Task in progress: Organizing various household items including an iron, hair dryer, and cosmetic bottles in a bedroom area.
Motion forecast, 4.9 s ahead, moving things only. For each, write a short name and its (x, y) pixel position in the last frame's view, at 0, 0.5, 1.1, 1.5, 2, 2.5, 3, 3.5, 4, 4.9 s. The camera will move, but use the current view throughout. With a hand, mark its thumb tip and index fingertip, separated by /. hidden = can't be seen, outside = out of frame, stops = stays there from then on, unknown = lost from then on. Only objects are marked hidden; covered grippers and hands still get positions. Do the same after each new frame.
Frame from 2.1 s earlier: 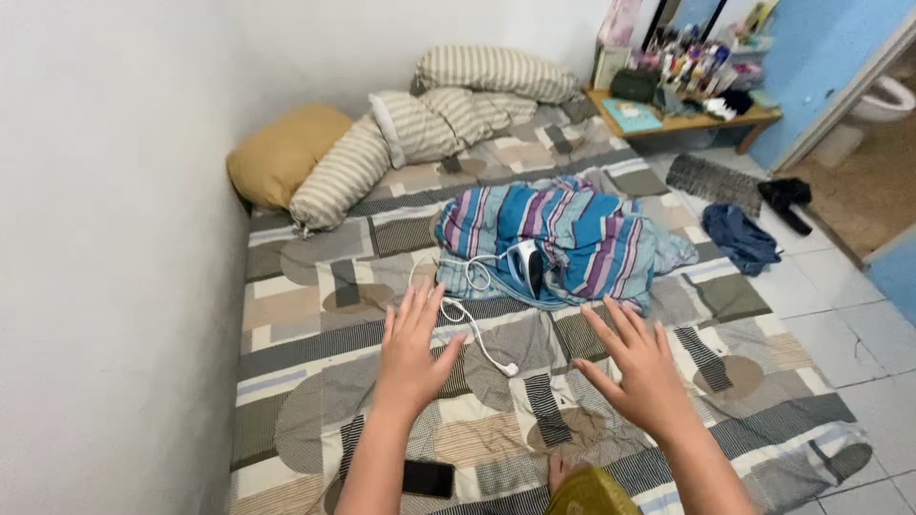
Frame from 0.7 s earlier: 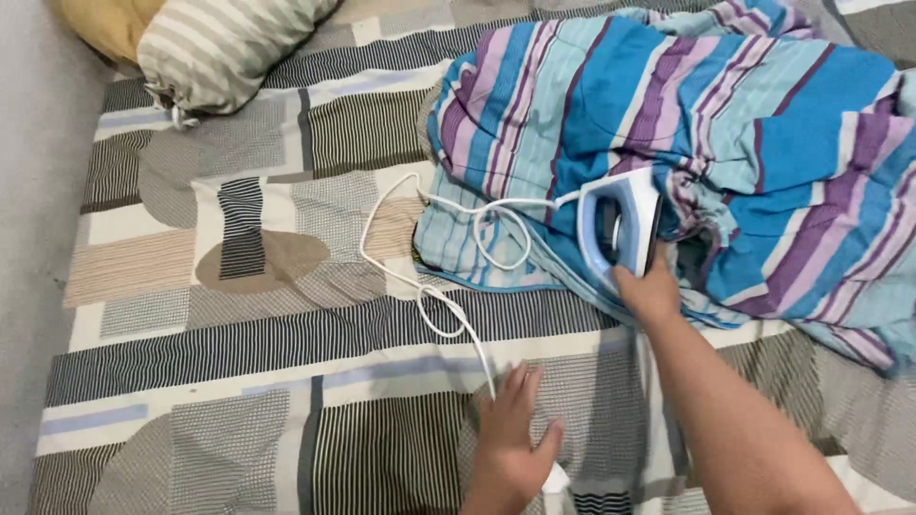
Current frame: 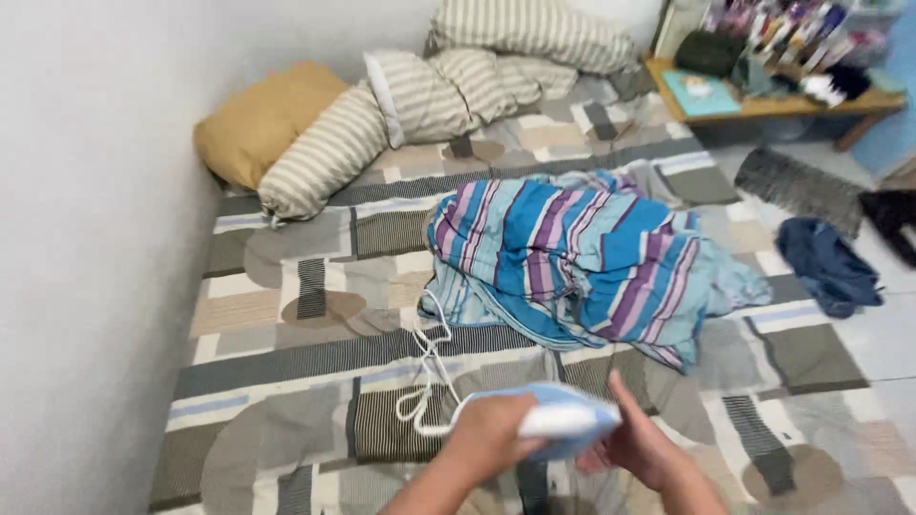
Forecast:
blue and white clothes iron: (551, 419) outside hidden hidden outside outside hidden outside outside outside
left hand: (544, 444)/(536, 415) outside unknown
right hand: (608, 383)/(575, 411) outside outside outside outside unknown

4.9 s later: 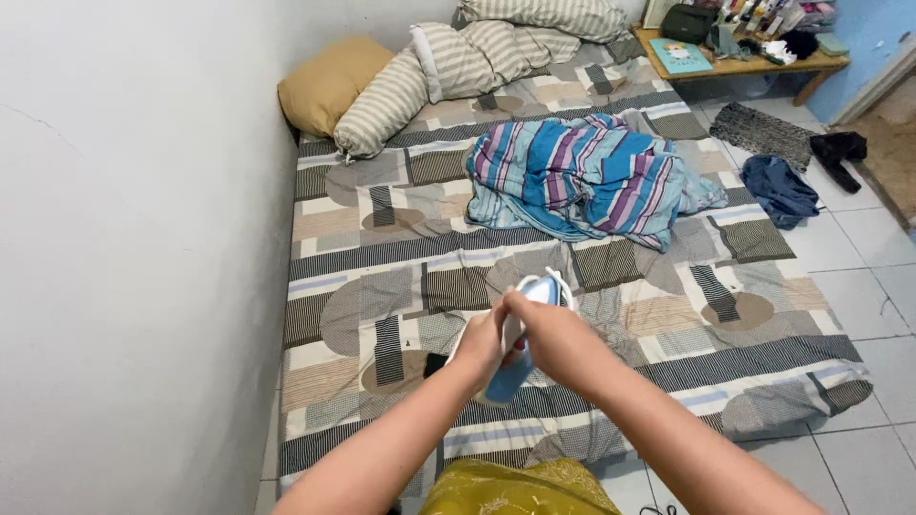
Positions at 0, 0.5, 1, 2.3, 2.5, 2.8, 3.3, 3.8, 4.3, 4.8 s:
blue and white clothes iron: (518, 336) (505, 328) (477, 346) (492, 326) (490, 325) (463, 339) (468, 385) (495, 360) (474, 345) (571, 447)
left hand: (504, 293)/(521, 331) (488, 304)/(497, 333) (450, 291)/(471, 319) (446, 289)/(470, 313) (447, 284)/(471, 302) (445, 288)/(458, 320) (510, 399)/(470, 413) (498, 338)/(500, 354) (431, 313)/(461, 334) (584, 467)/(532, 459)
right hand: (532, 324)/(514, 299) (526, 341)/(545, 332) (554, 358)/(576, 364) (542, 386)/(555, 394) (563, 377)/(565, 379) (544, 376)/(552, 368) (520, 352)/(528, 343) (490, 406)/(475, 388) (561, 416)/(564, 419) (578, 399)/(567, 390)

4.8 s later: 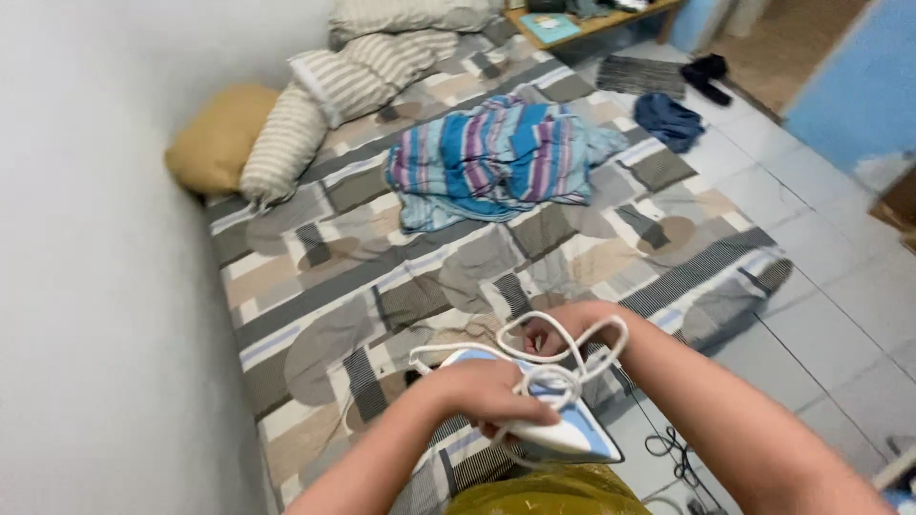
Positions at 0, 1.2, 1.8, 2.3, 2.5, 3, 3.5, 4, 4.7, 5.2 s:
blue and white clothes iron: (537, 408) (812, 483) outside outside outside outside outside outside outside outside
black folding hair dryer: hidden (801, 478) (801, 478) (801, 478) (801, 478) (801, 478) (801, 478) (801, 478) (759, 495) (810, 415)
left hand: (551, 421)/(507, 432) (854, 464)/(830, 487) outside outside outside outside outside outside (841, 448)/(834, 449) unknown
right hand: (540, 362)/(529, 358) outside/(842, 448) outside outside outside outside outside outside (742, 484)/(726, 490) (825, 459)/(816, 468)

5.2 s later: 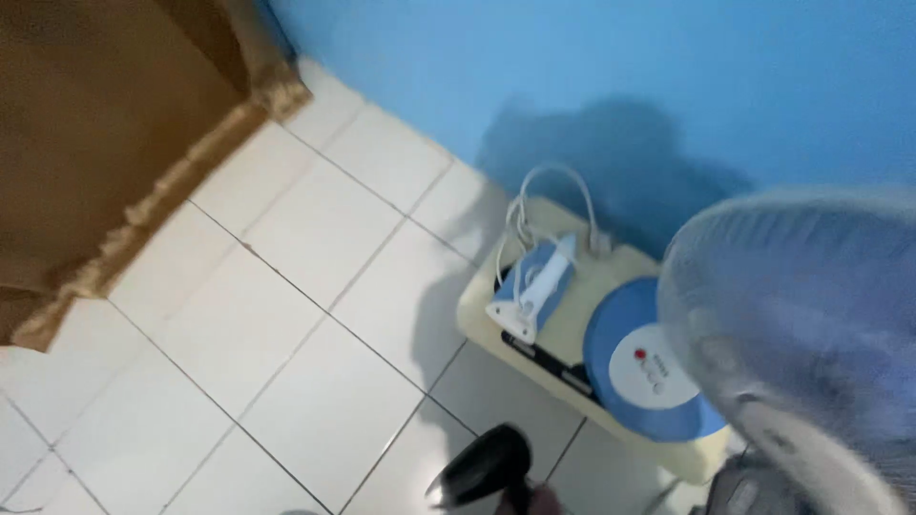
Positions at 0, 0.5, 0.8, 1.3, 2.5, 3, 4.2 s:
black folding hair dryer: (487, 466) outside hidden hidden hidden hidden hidden

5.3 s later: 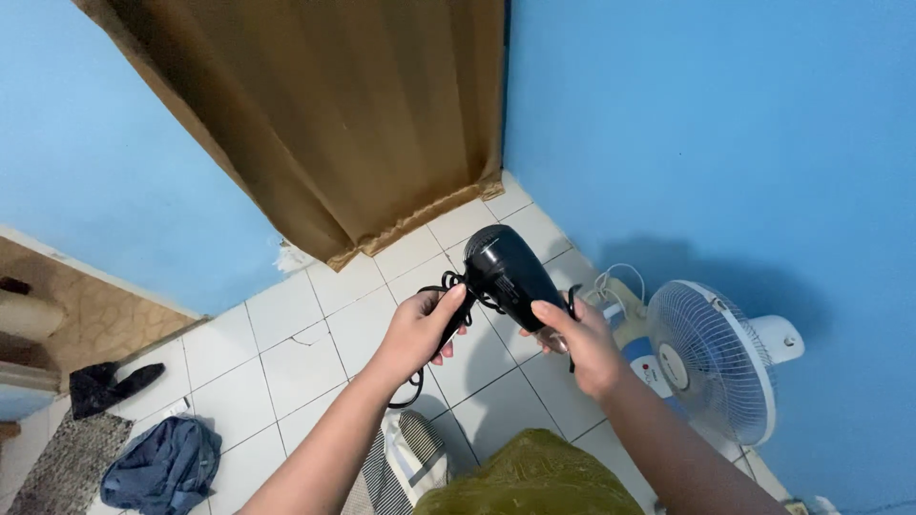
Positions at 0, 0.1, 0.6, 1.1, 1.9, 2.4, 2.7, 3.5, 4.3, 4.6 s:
black folding hair dryer: (504, 279) (505, 281) (512, 281) (453, 297) (486, 420) (456, 370) (461, 334) (406, 288) (466, 347) (458, 379)
left hand: (459, 286)/(461, 318) (457, 288)/(462, 321) (497, 288)/(480, 287) (401, 295)/(480, 296) (460, 401)/(475, 383) (479, 385)/(447, 345) (481, 368)/(430, 304) (415, 325)/(368, 264) (463, 412)/(451, 312) (459, 405)/(456, 330)
right hand: (538, 306)/(533, 313) (539, 313)/(532, 316) (519, 323)/(511, 324) (536, 312)/(524, 299) (519, 286)/(533, 303) (459, 378)/(487, 390) (452, 344)/(453, 353) (492, 399)/(473, 376) (511, 314)/(517, 310) (503, 412)/(516, 412)

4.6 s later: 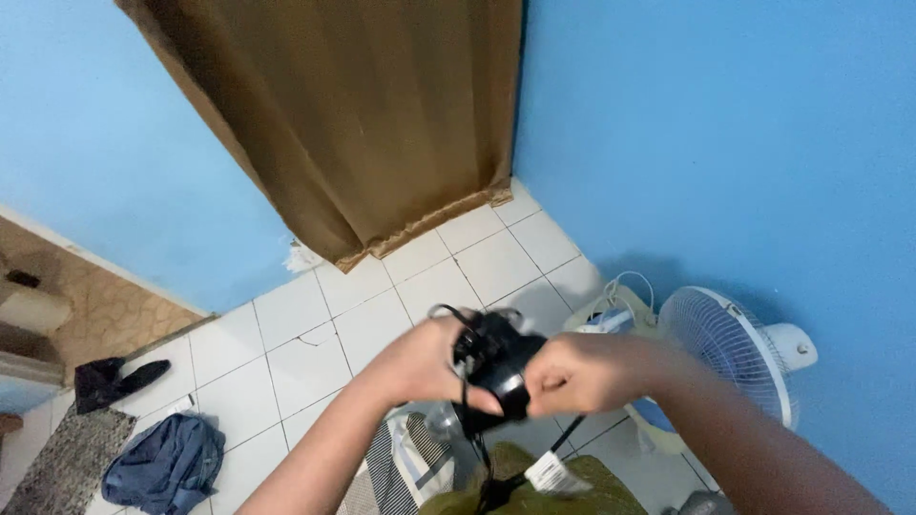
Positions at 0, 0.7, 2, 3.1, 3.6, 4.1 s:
blue and white clothes iron: (605, 323) (605, 323) (612, 313) (642, 302) hidden hidden
black folding hair dryer: (497, 372) (531, 324) (645, 340) (630, 338) stops
left hand: (495, 399)/(488, 327) (525, 344)/(518, 312) (597, 334)/(595, 321) (615, 360)/(612, 341) (761, 510)/(762, 510) outside
right hand: (535, 409)/(547, 410) (576, 308)/(538, 307) (621, 338)/(663, 351) (635, 374)/(659, 358) outside outside

